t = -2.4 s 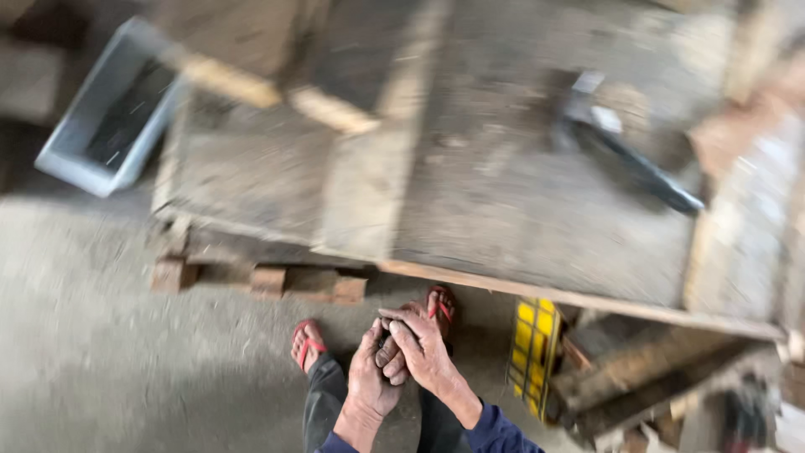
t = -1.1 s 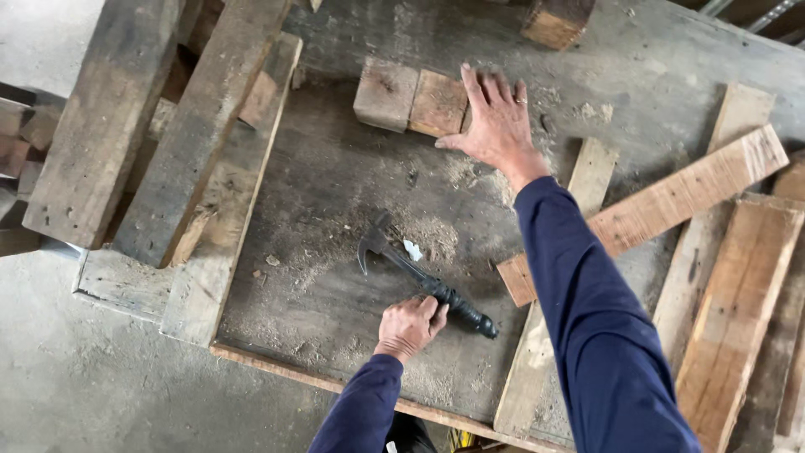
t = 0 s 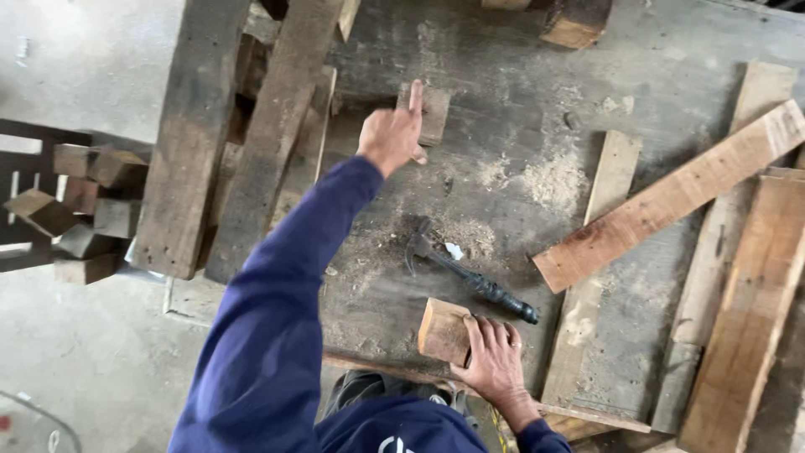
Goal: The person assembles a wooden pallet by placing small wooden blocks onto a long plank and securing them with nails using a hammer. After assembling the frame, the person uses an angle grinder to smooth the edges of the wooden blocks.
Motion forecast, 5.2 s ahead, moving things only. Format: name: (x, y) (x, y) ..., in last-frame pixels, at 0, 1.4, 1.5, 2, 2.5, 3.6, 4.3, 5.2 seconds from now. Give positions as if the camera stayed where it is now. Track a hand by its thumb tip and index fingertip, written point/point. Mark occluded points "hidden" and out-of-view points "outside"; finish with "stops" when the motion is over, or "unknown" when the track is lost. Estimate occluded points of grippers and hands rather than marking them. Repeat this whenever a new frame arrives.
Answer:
grey wooden block: (425, 113) (433, 380) (432, 389) (423, 395) (415, 392) (397, 441) stops
reddish wooden block: (444, 331) (473, 384) (473, 389) (467, 398) (467, 398) (474, 403) (510, 445) (526, 450)
yellowish wooden block: (493, 346) (514, 407) (513, 411) (512, 423) (509, 424) (509, 421) outside outside
left hand: (424, 159)/(410, 81) (434, 428)/(433, 355) (445, 434)/(452, 362) (421, 421)/(412, 347) (397, 413)/(397, 357) (450, 417)/(459, 363) outside/(502, 411) outside/(501, 407)
right hand: (454, 363)/(475, 314) (500, 434)/(524, 382) (499, 431)/(521, 385) (498, 440)/(518, 402) (497, 443)/(515, 401) (495, 435)/(513, 396) outside outside/(635, 449)

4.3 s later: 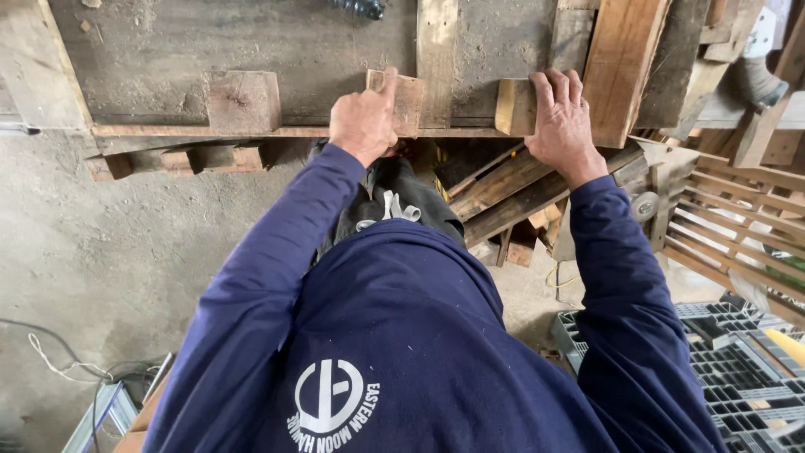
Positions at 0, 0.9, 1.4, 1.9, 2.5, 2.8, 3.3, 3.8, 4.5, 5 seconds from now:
grey wooden block: (243, 101) (243, 101) (243, 101) (217, 105) (241, 10) stops
yellowish wooden block: (523, 107) (555, 87) (555, 87) (555, 87) (555, 87) (555, 87) (555, 87) (555, 87) (555, 87) hidden
left hand: (384, 130)/(383, 65) (397, 139)/(374, 53) (248, 148)/(232, 138) (242, 137)/(250, 129) outside outside (277, 62)/(275, 64) (236, 93)/(237, 98) (304, 145)/(295, 107) (233, 88)/(247, 98)
right hand: (530, 133)/(536, 76) (519, 128)/(536, 60) (350, 204)/(340, 165) (289, 150)/(270, 76) outside outside outside outside outside outside

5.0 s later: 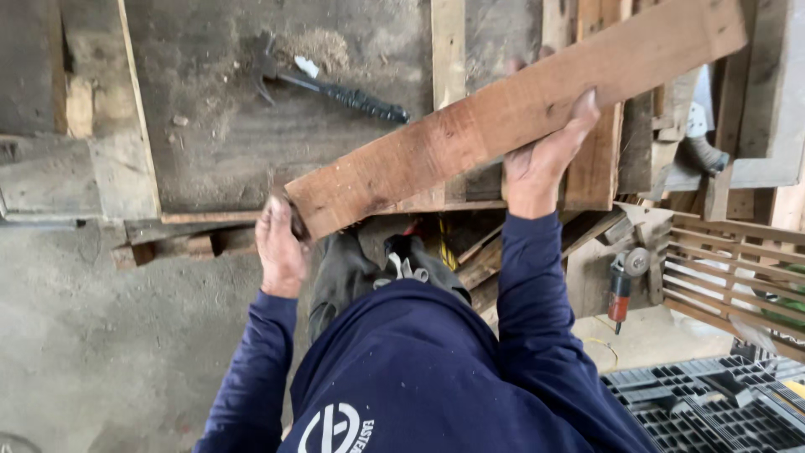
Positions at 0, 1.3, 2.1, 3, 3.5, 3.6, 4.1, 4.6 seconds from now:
claw hammer with black handle: (324, 91) (324, 91) (324, 91) (324, 91) (324, 91) (324, 91) (296, 57) (397, 48)
yellowish wooden block: hidden (537, 174) (527, 148) (530, 154) (505, 125) stops
long reddish wooden plank: (509, 116) (403, 152) (444, 150) (440, 152) (395, 146) stops
handful of nails: hidden hidden hidden hidden (436, 134) (414, 127) (317, 98) (353, 115)
left hand: (282, 202)/(293, 208) (500, 190)/(498, 114) (509, 183)/(507, 120) (517, 190)/(510, 129) (437, 112)/(446, 112) (410, 113)/(421, 104) (312, 78)/(317, 78) (351, 85)/(354, 96)
right hand: (597, 92)/(572, 59) (512, 187)/(544, 164) (484, 183)/(536, 158) (483, 179)/(539, 162) (520, 177)/(547, 158) (489, 152)/(505, 130) (339, 88)/(341, 61) (404, 99)/(411, 94)

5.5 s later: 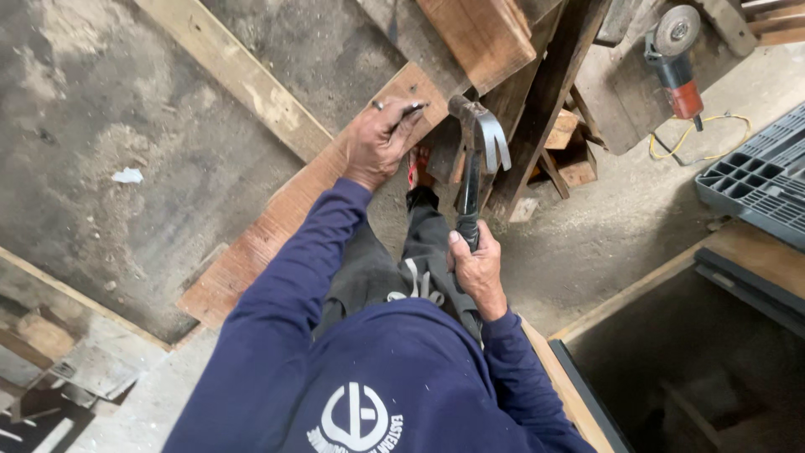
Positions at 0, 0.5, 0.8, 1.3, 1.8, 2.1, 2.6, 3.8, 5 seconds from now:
claw hammer with black handle: (474, 170) (492, 182) (509, 191) (562, 260) (538, 191) (720, 448) (487, 188) (453, 169) (598, 165)
handful of nails: (405, 109) (397, 114) (396, 112) (366, 105) (356, 102) (351, 102) (337, 109) (355, 127) (363, 103)
left hand: (421, 115)/(423, 104) (419, 122)/(423, 112) (412, 119)/(415, 105) (371, 108)/(373, 96) (359, 103)/(358, 87) (359, 106)/(356, 93) (354, 102)/(350, 102) (374, 117)/(378, 111) (371, 95)/(365, 85)
right hand: (453, 232)/(457, 238) (454, 250)/(456, 244) (470, 276)/(465, 258) (525, 272)/(517, 267) (495, 262)/(486, 262) (478, 270)/(473, 259) (452, 255)/(455, 242) (459, 225)/(463, 234) (567, 223)/(538, 196)

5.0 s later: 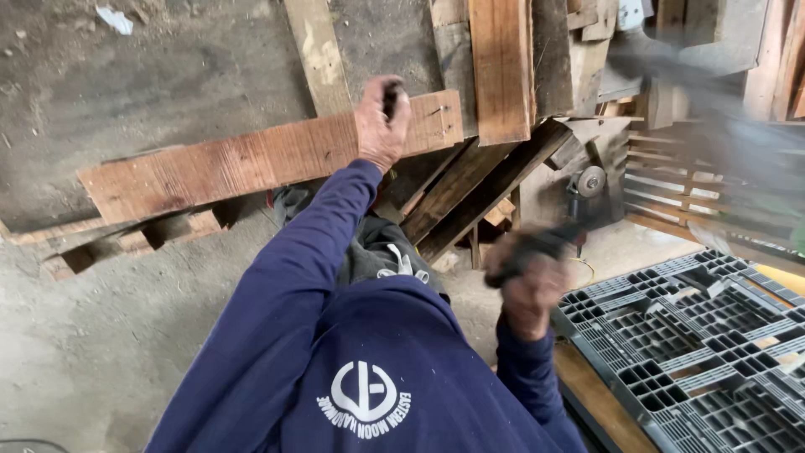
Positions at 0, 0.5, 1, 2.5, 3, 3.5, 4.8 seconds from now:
claw hammer with black handle: (597, 208) (600, 222) (612, 220) (427, 54) (395, 55) (393, 48) (393, 48)
grey wooden block: (132, 156) (132, 156) (132, 156) hidden hidden (109, 225) (16, 198)
long reddish wooden plank: (274, 156) (274, 156) (274, 156) (274, 156) (274, 156) (304, 181) (274, 160)
handful of nails: (391, 98) (381, 82) (378, 84) hidden hidden hidden hidden
left hand: (402, 95)/(400, 85) (387, 91)/(387, 84) (386, 90)/(384, 79) (352, 218)/(356, 220) (182, 286)/(103, 285) (164, 268)/(115, 210) (243, 218)/(211, 155)
right hand: (541, 256)/(522, 229) (590, 254)/(556, 217) (602, 241)/(583, 212) (448, 131)/(469, 106) (411, 136)/(409, 127) (215, 243)/(213, 251) (294, 188)/(250, 178)

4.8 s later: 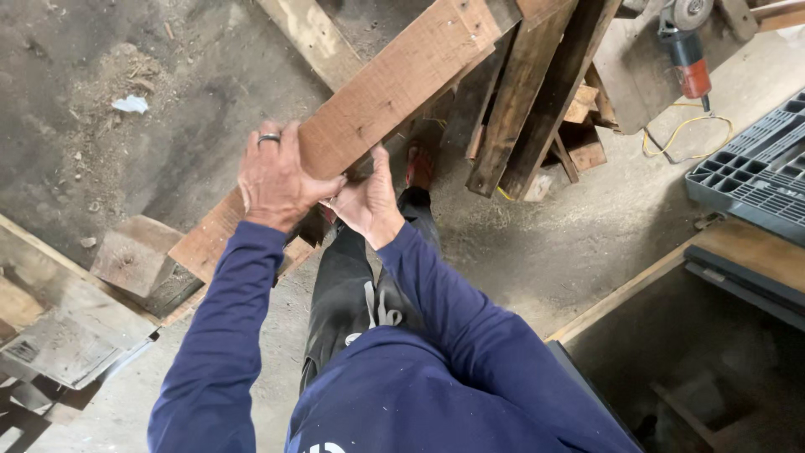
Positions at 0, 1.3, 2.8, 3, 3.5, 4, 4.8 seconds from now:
reddish wooden block: (356, 170) hidden (389, 141) (388, 140) (387, 148) (397, 147) (361, 131)
long reddish wooden plank: (346, 126) (347, 114) (378, 104) (374, 111) (386, 102) (387, 112) (376, 77)
left hand: (340, 183)/(293, 125) (323, 134)/(279, 70) (369, 159)/(330, 102) (370, 157)/(328, 97) (371, 158)/(335, 98) (384, 156)/(346, 101) (297, 98)/(303, 83)
right hand: (376, 139)/(331, 151) (476, 93)/(505, 78) (410, 120)/(366, 122) (407, 118)/(369, 123) (402, 129)/(364, 124) (412, 127)/(374, 119) (449, 152)/(438, 155)

